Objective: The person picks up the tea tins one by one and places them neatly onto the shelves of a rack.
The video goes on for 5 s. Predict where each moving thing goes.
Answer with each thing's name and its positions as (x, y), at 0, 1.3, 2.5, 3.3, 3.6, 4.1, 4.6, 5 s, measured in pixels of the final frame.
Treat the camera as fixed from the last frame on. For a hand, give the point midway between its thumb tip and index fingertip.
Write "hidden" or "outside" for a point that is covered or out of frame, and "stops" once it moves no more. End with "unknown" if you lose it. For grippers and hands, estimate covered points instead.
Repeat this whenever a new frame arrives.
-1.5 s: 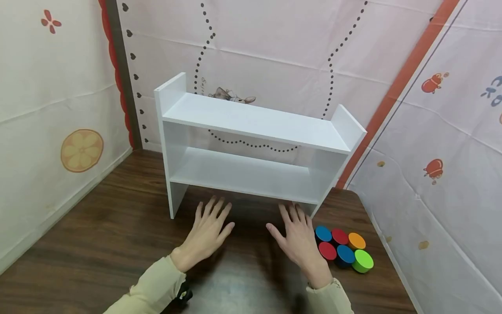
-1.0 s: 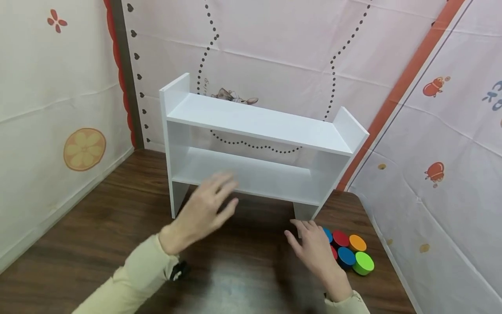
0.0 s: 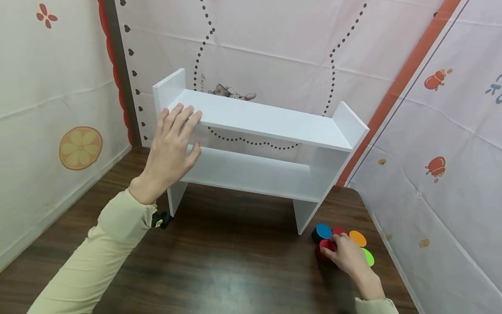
red round tea tin: (326, 249) (318, 240) (296, 187) (282, 138) (276, 126) (268, 116) stops
right hand: (324, 248) (315, 241) (295, 189) (282, 137) (274, 122) (266, 111) (279, 113) (320, 166)

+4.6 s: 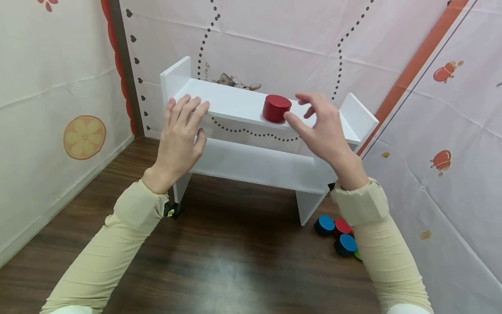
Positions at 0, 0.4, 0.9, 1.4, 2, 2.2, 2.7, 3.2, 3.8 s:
blue round tea tin: (325, 226) (325, 226) (325, 226) (324, 224) (323, 223) (322, 220) (318, 210) (318, 182) (328, 129)
right hand: (289, 106) (328, 159) (326, 215) (322, 223) (318, 222) (318, 220) (314, 209) (316, 183) (326, 127)

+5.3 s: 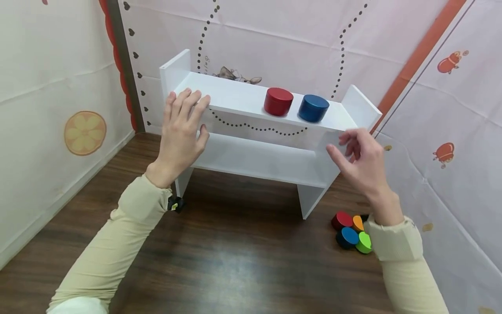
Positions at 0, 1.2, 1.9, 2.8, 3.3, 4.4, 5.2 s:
red round tea tin: (342, 222) (338, 218) (335, 213) (343, 189) (347, 167) (347, 110) (342, 112)
right hand: (333, 143) (338, 219) (335, 213) (342, 190) (347, 167) (348, 105) (340, 111)

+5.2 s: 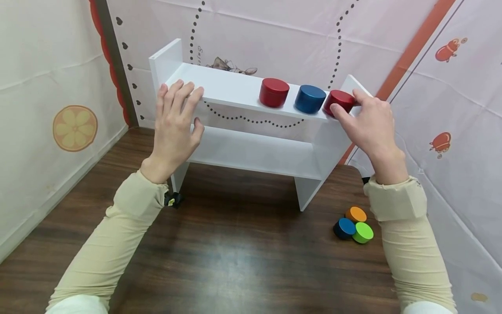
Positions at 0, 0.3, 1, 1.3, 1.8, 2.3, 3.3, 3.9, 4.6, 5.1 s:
blue round tea tin: (344, 229) (344, 229) (344, 229) (343, 227) (342, 228) (336, 221) (316, 192) (283, 160) (259, 152) (257, 154)
right hand: (338, 103) (361, 103) (340, 212) (338, 226) (340, 228) (333, 222) (312, 191) (278, 158) (254, 150) (254, 152)

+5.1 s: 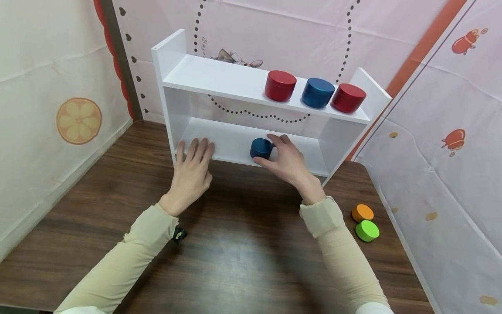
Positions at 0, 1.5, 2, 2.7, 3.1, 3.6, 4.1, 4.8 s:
lime green round tea tin: (367, 231) (365, 229) (362, 229) (350, 215) (341, 206) (325, 188) (304, 164) (290, 152)
right hand: (259, 148) (366, 232) (363, 231) (347, 213) (338, 205) (320, 189) (300, 165) (286, 150)

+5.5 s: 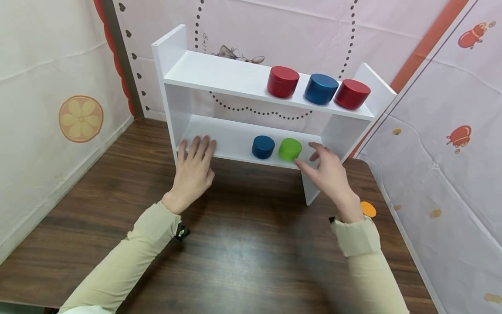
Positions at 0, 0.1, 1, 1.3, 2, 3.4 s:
orange round tea tin: (367, 209) (367, 209) (364, 208) (361, 209) (346, 204) (320, 156)
right hand: (300, 154) (309, 162) (361, 206) (361, 208) (344, 202) (319, 156)

